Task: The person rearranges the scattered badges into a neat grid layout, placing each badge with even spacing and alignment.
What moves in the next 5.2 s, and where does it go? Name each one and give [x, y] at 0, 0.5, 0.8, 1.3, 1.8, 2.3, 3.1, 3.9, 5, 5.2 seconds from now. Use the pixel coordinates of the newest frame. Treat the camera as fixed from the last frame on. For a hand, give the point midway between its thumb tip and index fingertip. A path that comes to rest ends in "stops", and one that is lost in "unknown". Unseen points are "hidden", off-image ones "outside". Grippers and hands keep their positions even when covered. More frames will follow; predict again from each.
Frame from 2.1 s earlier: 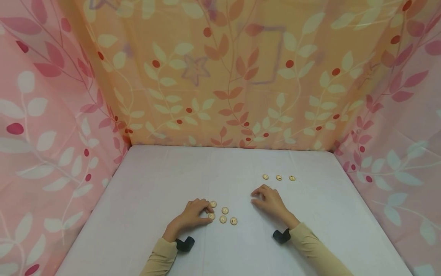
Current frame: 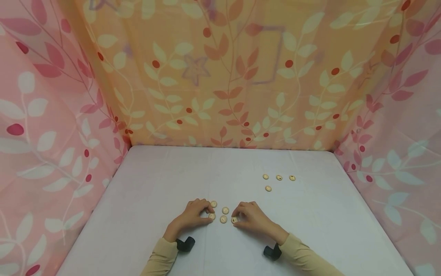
round gold badge with dark mark: [234, 219] [241, 215] [248, 210] [259, 204] [268, 200] [278, 193] [282, 188] [282, 188] hidden hidden
right hand: [233, 223] [240, 218] [247, 213] [258, 206] [267, 202] [277, 195] [282, 189] [282, 189] [268, 193] [262, 195]

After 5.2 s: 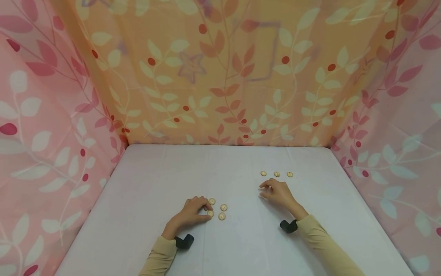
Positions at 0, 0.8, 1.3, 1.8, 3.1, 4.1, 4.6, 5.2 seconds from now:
round gold badge: [223, 207] [223, 207] [223, 207] [224, 207] [226, 205] [239, 201] [247, 200] [261, 196]
right hand: [260, 192] [239, 203] [229, 206] [223, 210] [225, 208] [238, 204] [246, 202] [260, 198]

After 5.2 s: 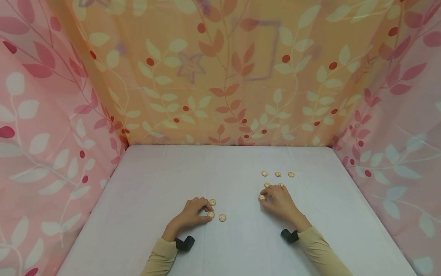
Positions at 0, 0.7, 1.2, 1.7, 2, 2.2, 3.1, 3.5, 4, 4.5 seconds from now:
round gold badge: [262, 197] [278, 192] [291, 188] [295, 186] stops
right hand: [261, 199] [278, 192] [291, 189] [295, 187] [296, 187] [295, 187] [283, 181] [266, 183] [247, 189] [229, 194]

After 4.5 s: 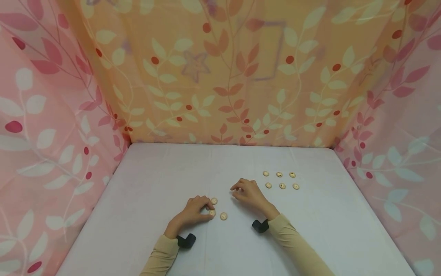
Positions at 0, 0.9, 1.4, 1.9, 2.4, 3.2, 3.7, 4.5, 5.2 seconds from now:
round gold badge: [214, 201] [213, 201] [214, 201] [217, 200] [224, 198] [242, 197] [255, 198] [270, 200] [272, 200]
right hand: [231, 193] [213, 204] [213, 203] [216, 202] [223, 200] [242, 199] [256, 199] [270, 202] [272, 202]

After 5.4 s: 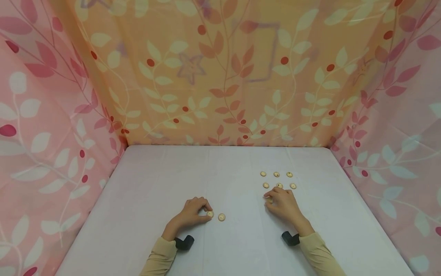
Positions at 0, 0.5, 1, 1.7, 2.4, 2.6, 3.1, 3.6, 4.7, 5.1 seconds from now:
round gold badge: [221, 217] [221, 217] [221, 217] [219, 218] [218, 218] [219, 217] [227, 211] [237, 207] [267, 201] [279, 201]
right hand: [266, 202] [247, 204] [226, 212] [216, 220] [216, 221] [217, 220] [224, 214] [235, 209] [265, 203] [279, 202]

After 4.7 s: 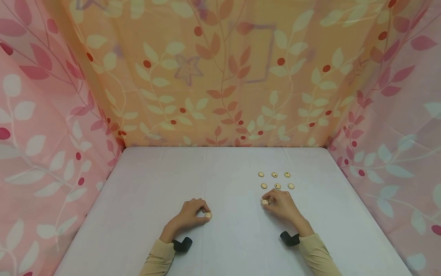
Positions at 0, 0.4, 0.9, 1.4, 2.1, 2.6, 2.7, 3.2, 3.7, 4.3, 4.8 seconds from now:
round gold badge: [265, 202] [277, 201] [290, 200] [296, 200] stops
round gold badge: [208, 215] [208, 215] [208, 215] [209, 215] [208, 215] [216, 211] [219, 211] [236, 209] [252, 203] [271, 201] [281, 200]
left hand: [207, 218] [207, 218] [208, 217] [208, 218] [208, 217] [216, 213] [219, 213] [236, 211] [253, 206] [273, 204] [282, 203]
right hand: [263, 204] [276, 203] [289, 202] [296, 201] stops

